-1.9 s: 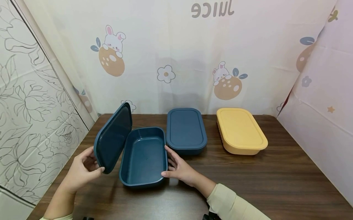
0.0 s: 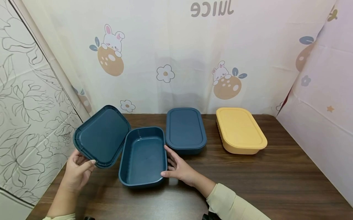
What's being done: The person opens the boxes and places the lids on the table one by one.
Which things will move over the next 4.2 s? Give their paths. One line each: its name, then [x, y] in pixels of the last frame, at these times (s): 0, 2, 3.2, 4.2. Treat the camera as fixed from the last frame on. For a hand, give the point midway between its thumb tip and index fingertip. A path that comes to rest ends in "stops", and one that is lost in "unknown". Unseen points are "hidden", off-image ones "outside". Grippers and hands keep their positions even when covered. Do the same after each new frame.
left hand: [97, 152] [96, 140] [94, 140] [93, 142]

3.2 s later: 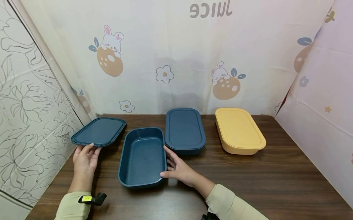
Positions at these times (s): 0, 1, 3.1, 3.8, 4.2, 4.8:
left hand: [93, 140] [92, 142] [91, 148] [109, 145] [119, 149] [127, 157]

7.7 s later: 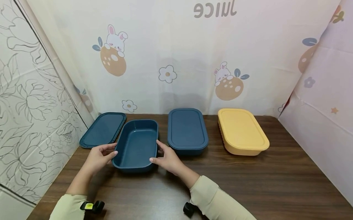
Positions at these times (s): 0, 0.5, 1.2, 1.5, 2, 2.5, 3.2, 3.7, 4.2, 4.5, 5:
dark blue lidless box: [136, 145] [135, 143] [134, 140] [133, 138] [133, 136] [133, 134] [132, 130] [133, 129] [132, 127] stops
left hand: [121, 148] [120, 146] [119, 142] [119, 141] [118, 139] [118, 136] [118, 133] [118, 131] [118, 128] stops
right hand: [158, 150] [156, 147] [154, 144] [154, 142] [153, 140] [152, 137] [151, 134] [151, 132] [151, 130] stops

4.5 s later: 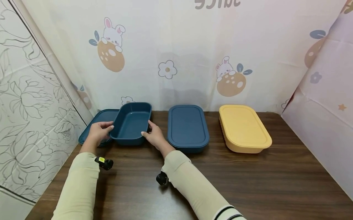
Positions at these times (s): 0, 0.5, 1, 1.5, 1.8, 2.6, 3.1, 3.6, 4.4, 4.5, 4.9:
left hand: [117, 124] [117, 123] [117, 123] [116, 124] [115, 125] [117, 133] [125, 140] [132, 144] [142, 147] [143, 147] [146, 146]
right hand: [150, 126] [150, 125] [149, 125] [149, 127] [151, 130] [151, 135] [150, 143] [153, 149] [162, 152] [163, 152] [169, 151]

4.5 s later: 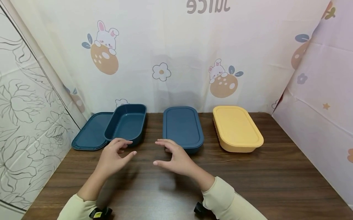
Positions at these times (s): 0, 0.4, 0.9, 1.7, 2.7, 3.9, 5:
blue box with lid: [183, 129] [183, 129] [183, 129] [183, 129] [182, 129] [186, 130] [189, 132]
left hand: [138, 149] [142, 147] [147, 148] [161, 146] [169, 137] [175, 137] [178, 139]
right hand: [159, 153] [165, 152] [175, 149] [194, 142] [207, 136] [209, 138] [213, 142]

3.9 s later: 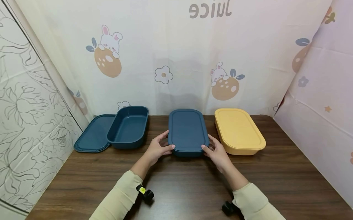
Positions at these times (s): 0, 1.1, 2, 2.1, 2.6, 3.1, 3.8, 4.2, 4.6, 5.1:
blue box with lid: [188, 132] [192, 134] [194, 137] [195, 138] [196, 140] [196, 141] stops
left hand: [177, 139] [180, 141] [183, 144] [183, 145] [184, 147] [184, 149] [185, 151] [185, 151] [184, 142] [185, 138]
right hand: [211, 140] [215, 144] [218, 148] [218, 148] [219, 151] [220, 152] [222, 154] [223, 154] [222, 148] [220, 147]

